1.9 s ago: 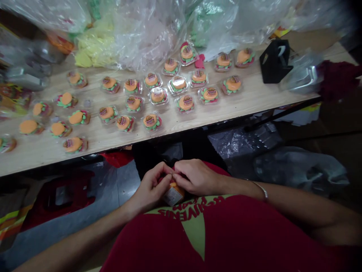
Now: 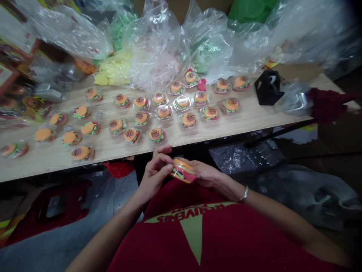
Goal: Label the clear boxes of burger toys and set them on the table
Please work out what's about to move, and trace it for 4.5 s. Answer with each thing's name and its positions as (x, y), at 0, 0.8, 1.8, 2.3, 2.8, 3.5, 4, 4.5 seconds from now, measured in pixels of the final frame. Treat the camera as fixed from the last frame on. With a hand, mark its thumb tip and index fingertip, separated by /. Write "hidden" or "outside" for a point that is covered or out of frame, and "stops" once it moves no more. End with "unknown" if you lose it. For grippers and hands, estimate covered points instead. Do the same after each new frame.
clear box with burger toy: (183, 171) (180, 180) hidden hidden hidden (232, 143) (242, 136) (236, 138)

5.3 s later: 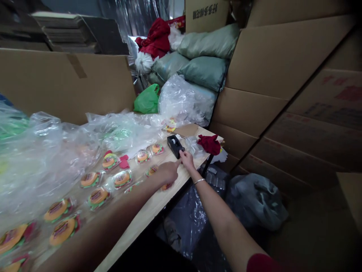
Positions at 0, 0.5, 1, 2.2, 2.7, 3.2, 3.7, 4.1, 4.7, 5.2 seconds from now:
clear box with burger toy: (166, 184) (169, 173) hidden outside outside hidden outside stops
left hand: (174, 175)/(180, 163) (176, 163)/(180, 151) (177, 163)/(179, 150) (101, 265)/(95, 271) outside unknown
right hand: (180, 151)/(181, 158) (180, 153)/(181, 158) (180, 156)/(181, 159) outside outside unknown

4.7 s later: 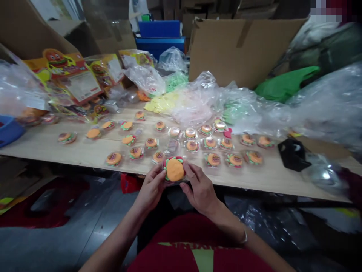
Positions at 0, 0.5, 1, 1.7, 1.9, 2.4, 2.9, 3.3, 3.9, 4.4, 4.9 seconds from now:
clear box with burger toy: (175, 170) (199, 211) (197, 224) (200, 215) (200, 208) (205, 211) (201, 220) (203, 225) (201, 216) (213, 228) (214, 236)
left hand: (170, 171)/(171, 160) (193, 208)/(193, 194) (187, 241)/(190, 207) (196, 201)/(196, 204) (198, 194)/(195, 198) (207, 198)/(206, 200) (201, 203)/(205, 202) (201, 208)/(206, 209) (196, 200)/(198, 201) (206, 216)/(208, 215) (206, 217)/(208, 220)
right hand: (182, 183)/(182, 163) (208, 182)/(204, 172) (211, 242)/(199, 214) (208, 201)/(204, 202) (208, 199)/(208, 204) (212, 198)/(214, 204) (211, 210)/(209, 212) (207, 210)/(203, 211) (212, 205)/(210, 205) (215, 213)/(212, 217) (214, 215)/(212, 220)

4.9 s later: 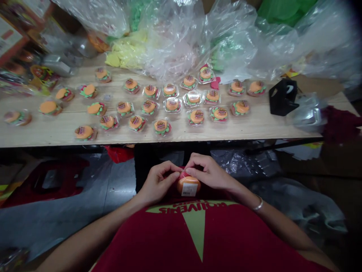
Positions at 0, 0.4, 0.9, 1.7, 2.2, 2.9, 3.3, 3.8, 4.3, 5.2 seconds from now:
clear box with burger toy: (189, 185) (184, 175) (187, 163) (189, 169) (197, 162) (195, 155) (199, 159) (197, 162) (176, 169) (44, 132)
left hand: (180, 173)/(183, 174) (175, 165)/(176, 166) (183, 154)/(185, 153) (198, 153)/(190, 158) (209, 148)/(199, 150) (203, 140)/(195, 145) (210, 142)/(205, 145) (203, 145)/(199, 149) (173, 152)/(171, 154) (29, 116)/(27, 116)
right hand: (188, 169)/(186, 173) (189, 163)/(186, 164) (193, 159)/(192, 167) (206, 171)/(202, 172) (304, 106)/(290, 109) (295, 90)/(286, 100) (219, 151)/(221, 157) (216, 147)/(216, 152) (175, 154)/(178, 160) (153, 157)/(157, 160)

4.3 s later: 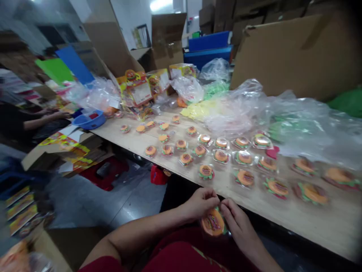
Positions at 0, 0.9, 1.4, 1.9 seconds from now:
clear box with burger toy: (214, 222) (138, 142) stops
left hand: (220, 202)/(217, 203) (139, 132)/(138, 131) (154, 190)/(156, 188) (162, 211)/(170, 202)
right hand: (221, 205)/(221, 214) (195, 195)/(195, 200) (158, 191)/(160, 191) (184, 212)/(181, 198)

